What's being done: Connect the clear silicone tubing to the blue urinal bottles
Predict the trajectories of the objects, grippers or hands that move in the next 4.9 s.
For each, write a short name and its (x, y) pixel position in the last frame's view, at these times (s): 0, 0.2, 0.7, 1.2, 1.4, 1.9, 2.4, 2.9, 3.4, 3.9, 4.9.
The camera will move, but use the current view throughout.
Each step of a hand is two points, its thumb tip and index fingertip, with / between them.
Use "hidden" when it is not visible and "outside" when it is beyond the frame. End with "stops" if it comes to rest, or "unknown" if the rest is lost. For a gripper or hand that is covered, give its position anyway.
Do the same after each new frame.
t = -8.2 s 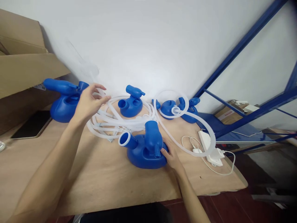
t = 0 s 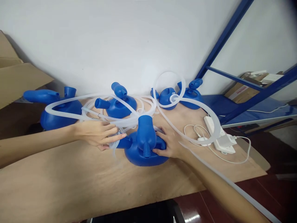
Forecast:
blue urinal bottle: (144, 154) (144, 155) (144, 154) (144, 155) (144, 154) (142, 156) (142, 157) (143, 157) (142, 157) (142, 158) (130, 162)
blue funnel receiver cup: (146, 134) (146, 135) (146, 135) (146, 132) (146, 132) (142, 133) (142, 134) (143, 134) (142, 134) (142, 135) (125, 139)
clear corrugated tube with cap: (48, 109) (54, 105) (55, 110) (22, 125) (14, 159) outside outside outside outside outside (6, 136)
left hand: (111, 144)/(123, 136) (112, 149)/(121, 141) (117, 146)/(121, 133) (124, 138)/(114, 134) (123, 139)/(112, 135) (120, 143)/(130, 136) (125, 146)/(124, 145) (127, 144)/(124, 145) (127, 144)/(124, 141) (126, 144)/(125, 142) (109, 132)/(118, 127)
right hand: (152, 150)/(151, 136) (152, 149)/(150, 137) (153, 146)/(152, 139) (153, 146)/(150, 136) (152, 146)/(151, 138) (152, 148)/(152, 139) (153, 148)/(154, 140) (153, 148)/(154, 140) (153, 149)/(153, 141) (153, 150)/(153, 141) (164, 128)/(153, 125)

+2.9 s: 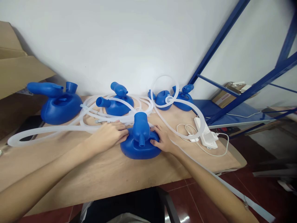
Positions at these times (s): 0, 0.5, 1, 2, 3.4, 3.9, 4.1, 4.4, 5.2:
blue urinal bottle: (140, 149) (139, 149) (139, 150) (131, 149) (130, 146) stops
blue funnel receiver cup: (141, 128) (140, 128) (140, 129) (127, 129) stops
clear corrugated tube with cap: (11, 141) (9, 138) (12, 135) (27, 118) (84, 58) (100, 78) (54, 66) (33, 74) (40, 65)
left hand: (128, 136)/(125, 137) (127, 135)/(125, 134) (126, 135)/(125, 134) (114, 123)/(121, 120) (58, 75)/(53, 66) (105, 99)/(100, 62) (121, 110)/(133, 91) (113, 102)/(117, 92) (118, 106)/(122, 95)
right hand: (150, 140)/(150, 134) (150, 141)/(150, 135) (150, 141)/(150, 135) (160, 123)/(150, 120) (201, 80)/(182, 72) (121, 107)/(122, 99) (123, 116)/(117, 105) (122, 119)/(121, 99) (123, 116)/(120, 91)

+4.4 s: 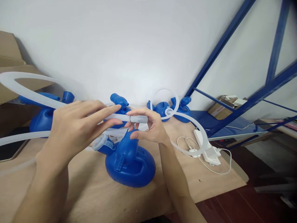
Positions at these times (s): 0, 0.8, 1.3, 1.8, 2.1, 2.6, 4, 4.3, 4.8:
blue urinal bottle: (130, 167) (130, 167) (130, 167) (130, 167) (133, 162) (134, 159) stops
blue funnel receiver cup: (127, 149) (127, 149) (128, 143) (129, 141) (132, 140) (139, 133) (153, 116) (155, 118) (156, 121)
clear corrugated tube with cap: (28, 94) (39, 83) outside (10, 92) (0, 97) outside outside outside (28, 97)
left hand: (115, 119)/(120, 109) (120, 124)/(124, 111) (101, 128)/(102, 126) (110, 139)/(107, 137) (108, 142)/(105, 142) (109, 140)/(107, 142) (119, 119)/(122, 112) (118, 124)/(123, 118) (121, 130)/(127, 132)
right hand: (125, 141)/(123, 116) (125, 134)/(123, 107) (133, 157)/(122, 135) (136, 153)/(124, 134) (139, 150)/(128, 133) (146, 131)/(135, 124) (156, 125)/(160, 107) (157, 132)/(164, 113) (157, 135)/(164, 122)

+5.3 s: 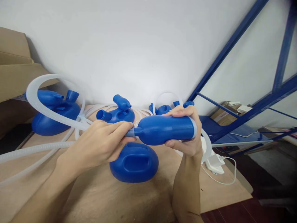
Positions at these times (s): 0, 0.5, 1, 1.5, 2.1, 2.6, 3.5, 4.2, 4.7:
blue funnel receiver cup: (164, 130) (161, 125) (160, 124) (167, 108) (160, 113) (157, 115) (155, 113) (151, 116) (106, 109)
clear corrugated tube with cap: (32, 94) (8, 86) (7, 101) outside outside outside outside outside outside
left hand: (134, 136)/(129, 135) (137, 130)/(138, 121) (132, 127)/(135, 123) (128, 119)/(134, 114) (125, 113)/(128, 126) (138, 119)/(127, 135) (132, 112)/(128, 127) (128, 124)/(128, 108) (94, 123)/(89, 100)
right hand: (164, 145)/(174, 118) (161, 135)/(169, 114) (161, 133)/(169, 112) (172, 113)/(177, 103) (163, 119)/(170, 105) (154, 130)/(169, 110) (154, 124)/(166, 107) (150, 123)/(160, 107) (137, 134)/(135, 120)

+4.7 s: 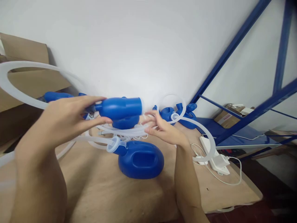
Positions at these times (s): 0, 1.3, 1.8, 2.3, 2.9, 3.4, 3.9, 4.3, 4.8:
blue funnel receiver cup: (120, 108) (123, 108) (124, 110) (125, 111) (139, 117) (150, 124) (151, 128) (151, 130) (146, 133)
clear corrugated tube with cap: (5, 79) (58, 97) (58, 96) (60, 96) (61, 81) (68, 80) (63, 79) (56, 78) (50, 108)
clear lid with tab: hidden hidden hidden hidden (186, 120) (180, 123) (177, 128) (175, 131) (165, 137)
left hand: (112, 118)/(105, 100) (121, 114)/(110, 99) (122, 116)/(111, 100) (123, 117)/(112, 101) (135, 123)/(128, 109) (149, 133)/(144, 110) (146, 138)/(142, 117) (150, 139)/(142, 119) (147, 140)/(146, 123)

